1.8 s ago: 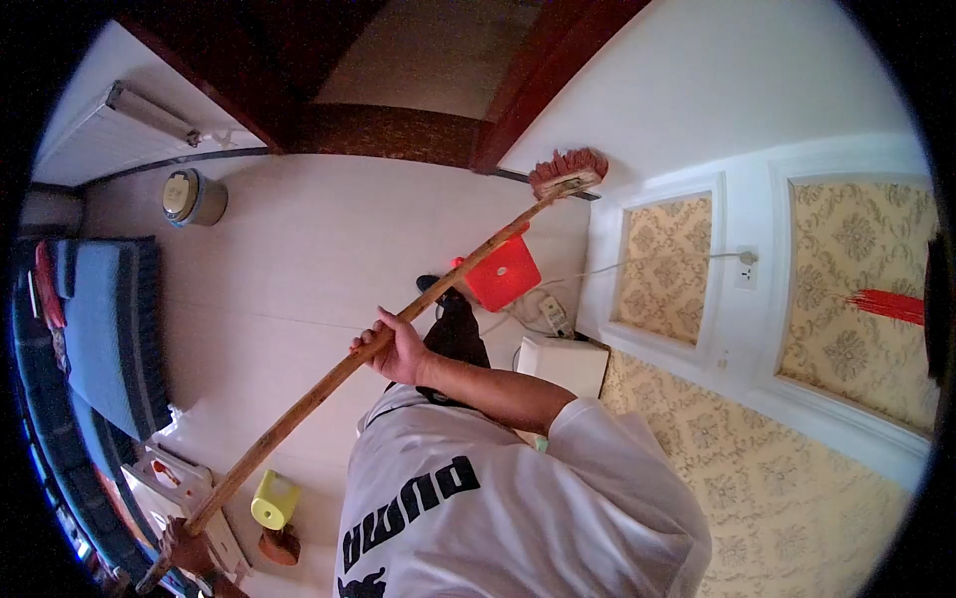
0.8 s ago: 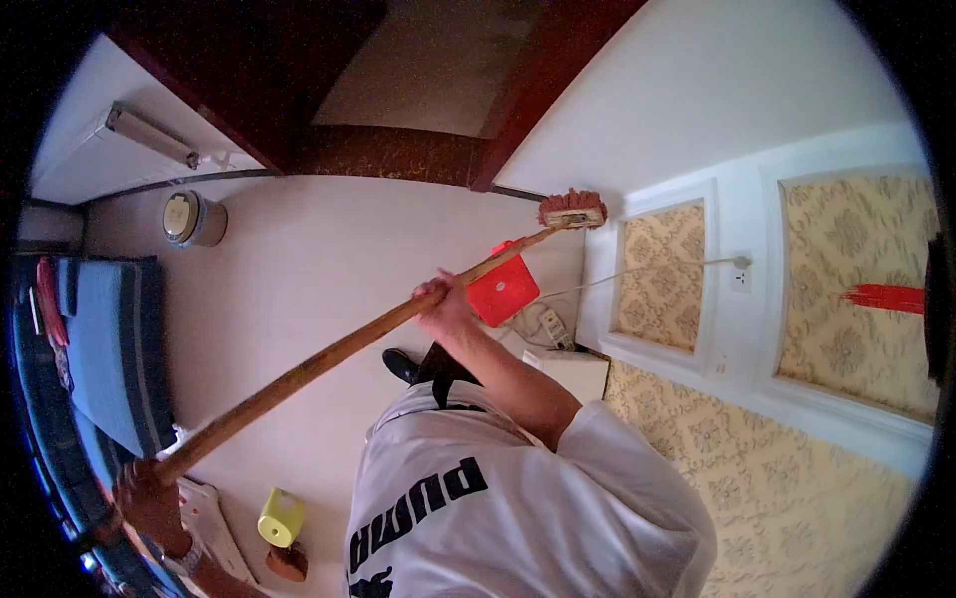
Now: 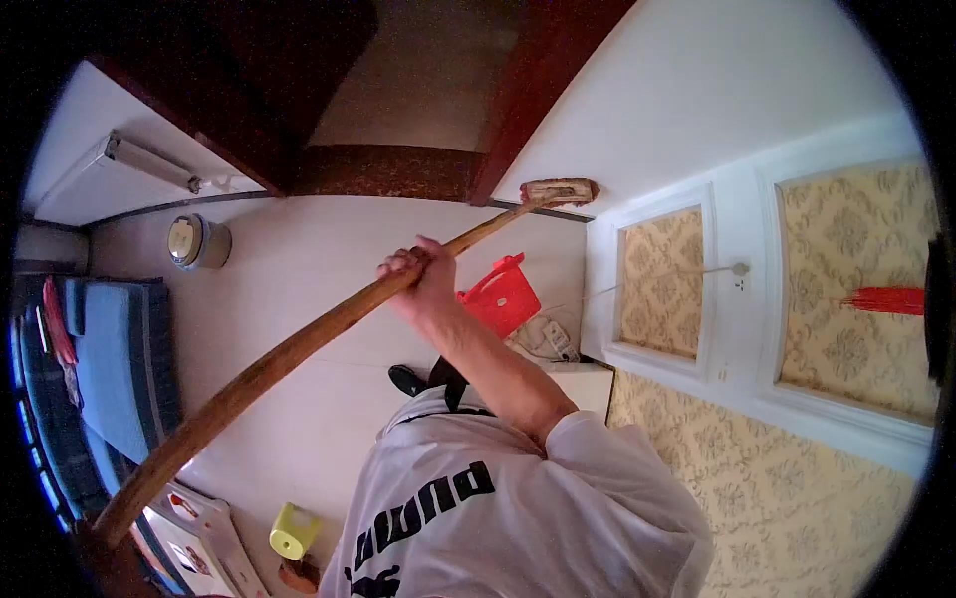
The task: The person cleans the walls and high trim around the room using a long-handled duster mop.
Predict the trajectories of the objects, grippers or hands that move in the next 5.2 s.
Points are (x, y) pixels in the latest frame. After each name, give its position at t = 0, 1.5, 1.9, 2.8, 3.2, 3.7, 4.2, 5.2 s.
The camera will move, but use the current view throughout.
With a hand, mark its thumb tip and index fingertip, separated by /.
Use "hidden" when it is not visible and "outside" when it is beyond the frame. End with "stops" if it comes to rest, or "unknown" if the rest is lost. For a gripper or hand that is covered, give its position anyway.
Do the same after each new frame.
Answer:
long wooden-handled duster mop with red head: (403, 277) (426, 290) (426, 343) (430, 323) (429, 326) (415, 335) (407, 339) (384, 347)
right hand: (419, 240)/(423, 259) (411, 276)/(417, 298) (408, 332)/(409, 344) (416, 314)/(416, 321) (412, 319)/(410, 324) (391, 336)/(388, 344) (379, 343)/(379, 348) (361, 347)/(365, 356)

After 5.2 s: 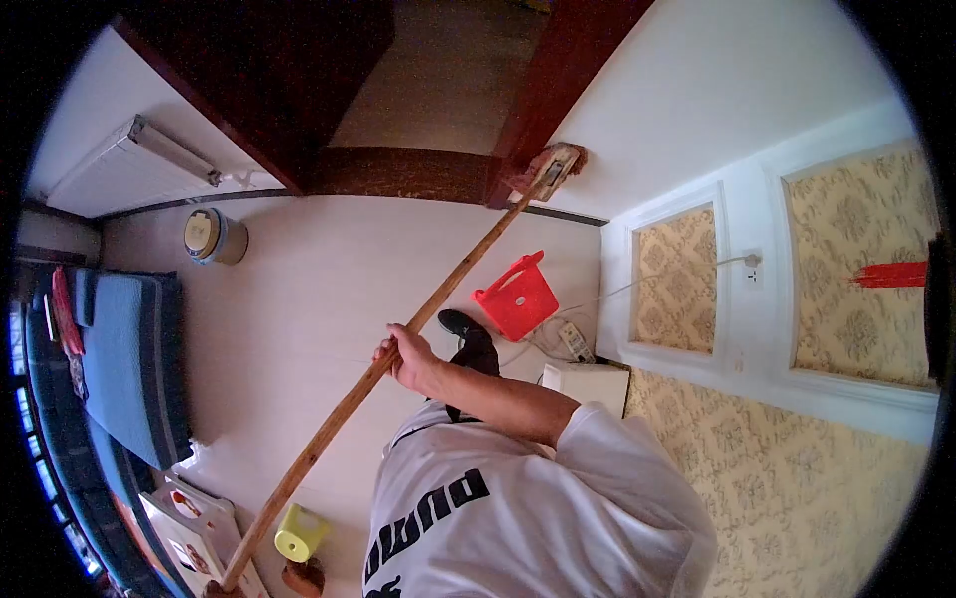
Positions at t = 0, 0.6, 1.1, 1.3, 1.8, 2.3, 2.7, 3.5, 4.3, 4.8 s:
long wooden-handled duster mop with red head: (411, 327) (410, 337) (410, 338) (419, 343) (417, 339) (416, 340) (414, 346) (418, 342) (415, 350) (412, 351)
left hand: (231, 579)/(219, 587) (258, 575)/(246, 581) (264, 579)/(253, 583) (279, 571)/(270, 576) (268, 581)/(260, 587) (270, 590)/(259, 589) (263, 592)/(252, 593) (265, 581)/(258, 587) (272, 592)/(264, 593) (262, 588)/(249, 587)
right hand: (389, 325)/(392, 334) (392, 335)/(396, 343) (389, 337)/(392, 347) (396, 347)/(399, 355) (392, 345)/(396, 354) (390, 348)/(393, 357) (385, 356)/(389, 365) (392, 351)/(394, 359) (386, 362)/(390, 370) (382, 356)/(383, 369)

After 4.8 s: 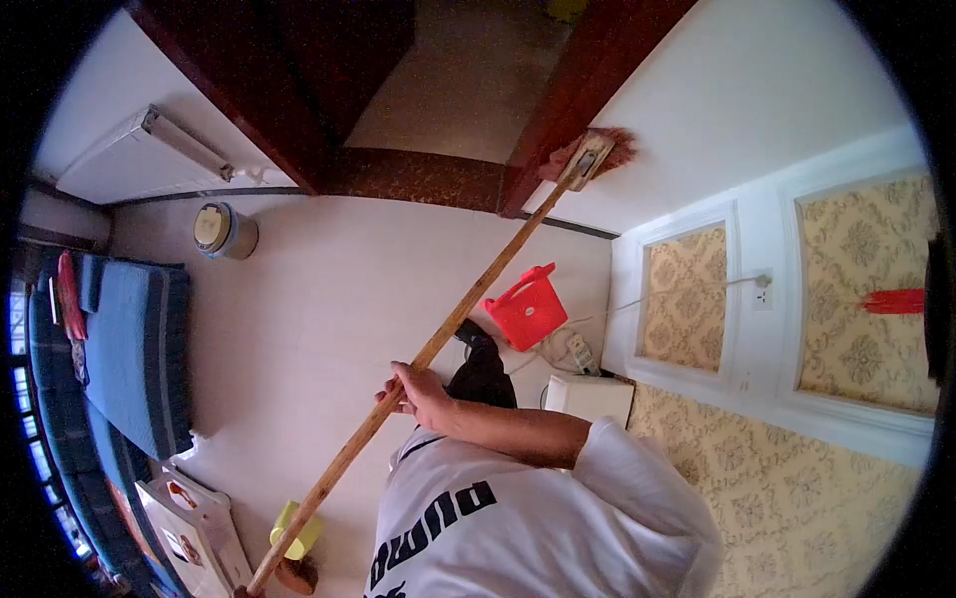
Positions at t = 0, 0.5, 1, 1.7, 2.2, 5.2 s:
long wooden-handled duster mop with red head: (421, 359) (421, 356) (431, 337) (463, 338) (506, 274) (349, 242)
left hand: (258, 585)/(245, 584) (257, 589)/(245, 588) (233, 571)/(214, 561) (204, 516)/(201, 522) (240, 403)/(237, 414) (113, 106)/(100, 122)
right hand: (393, 365)/(394, 377) (393, 368)/(393, 378) (414, 334)/(412, 344) (466, 318)/(466, 323) (516, 261)/(512, 267) (389, 248)/(385, 252)

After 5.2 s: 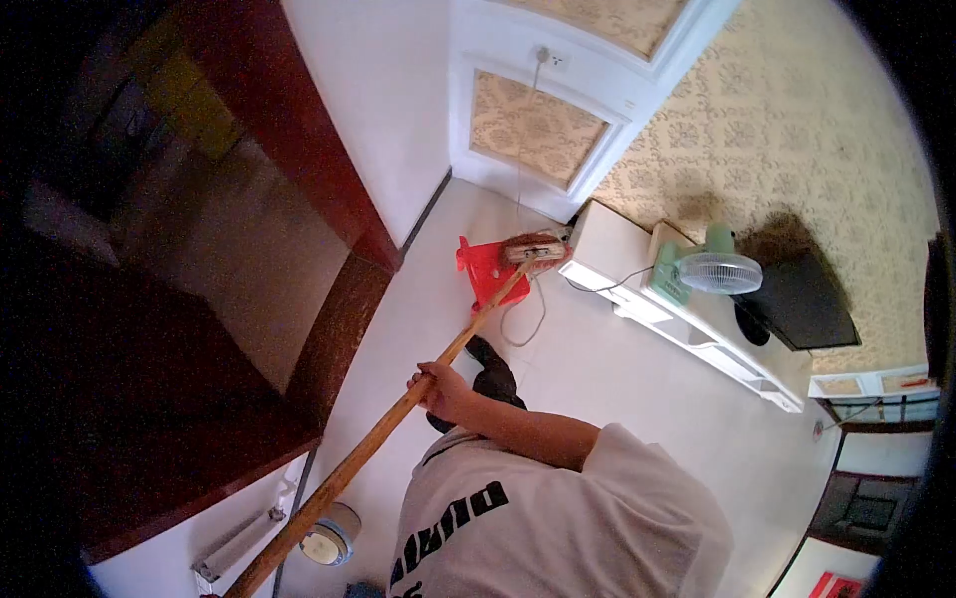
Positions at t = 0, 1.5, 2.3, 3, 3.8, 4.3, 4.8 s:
long wooden-handled duster mop with red head: (417, 390) (481, 315) (476, 349) (489, 342) (494, 351) (480, 343) (477, 313)
left hand: (198, 594)/outside (336, 530)/(329, 533) (355, 549)/(348, 552) (362, 553)/(357, 559) (343, 569)/(336, 571) (368, 567)/(361, 573) (359, 536)/(347, 537)
right hand: (421, 365)/(423, 370) (478, 294)/(482, 297) (472, 331)/(473, 334) (490, 313)/(491, 318) (484, 324)/(491, 333) (477, 317)/(480, 323) (472, 300)/(474, 302)

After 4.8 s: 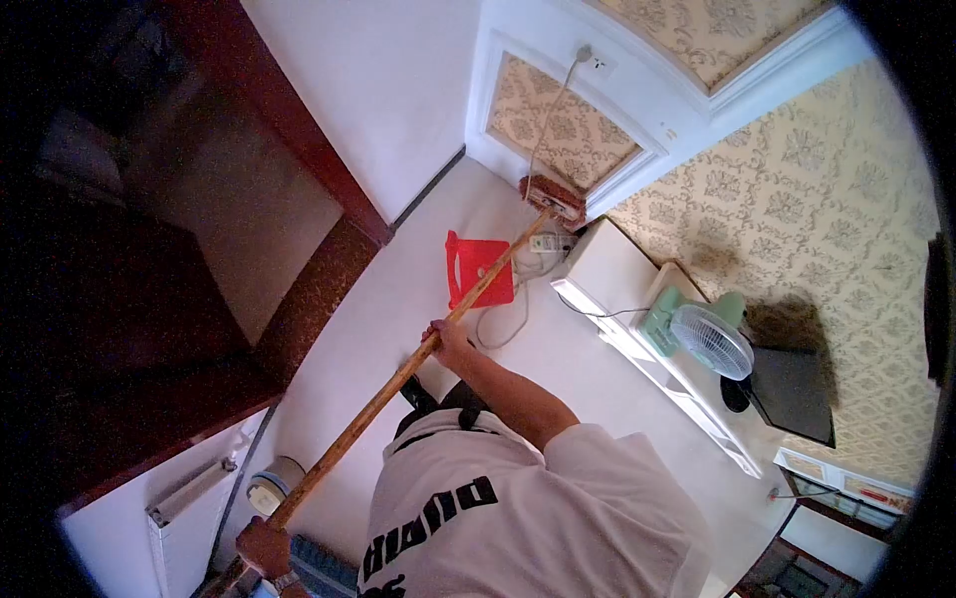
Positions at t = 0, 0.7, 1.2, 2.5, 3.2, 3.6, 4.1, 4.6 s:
long wooden-handled duster mop with red head: (427, 345) (442, 335) (442, 340) (430, 353) (424, 344) (414, 318) (464, 123) (761, 248)
left hand: (274, 531)/(263, 531) (277, 524)/(270, 527) (297, 529)/(291, 538) (313, 540)/(303, 543) (298, 516)/(288, 518) (243, 490)/(239, 496) unknown
right hand: (432, 322)/(434, 324) (444, 311)/(447, 314) (445, 310)/(446, 314) (414, 353)/(420, 356) (425, 329)/(429, 326) (449, 287)/(449, 282) (488, 149)/(502, 122) (788, 227)/(798, 224)

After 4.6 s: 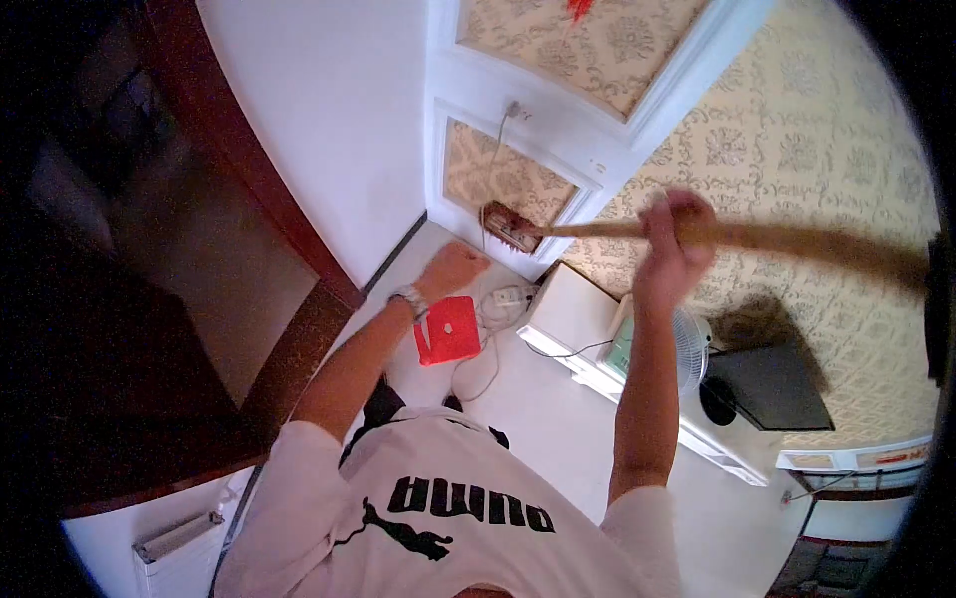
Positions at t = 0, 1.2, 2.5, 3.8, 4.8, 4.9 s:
long wooden-handled duster mop with red head: (635, 230) (470, 353) (426, 362) (417, 325) (402, 324) (399, 330)
left hand: (481, 263)/(477, 268) (487, 340)/(485, 342) (445, 353)/(442, 353) (430, 319)/(428, 324) (417, 319)/(415, 319) (414, 322)/(411, 320)
right hand: (655, 204)/(669, 199) (398, 470)/(432, 478) (318, 540)/(318, 557) (332, 501)/(340, 516) (287, 483)/(292, 500) (292, 495)/(296, 512)

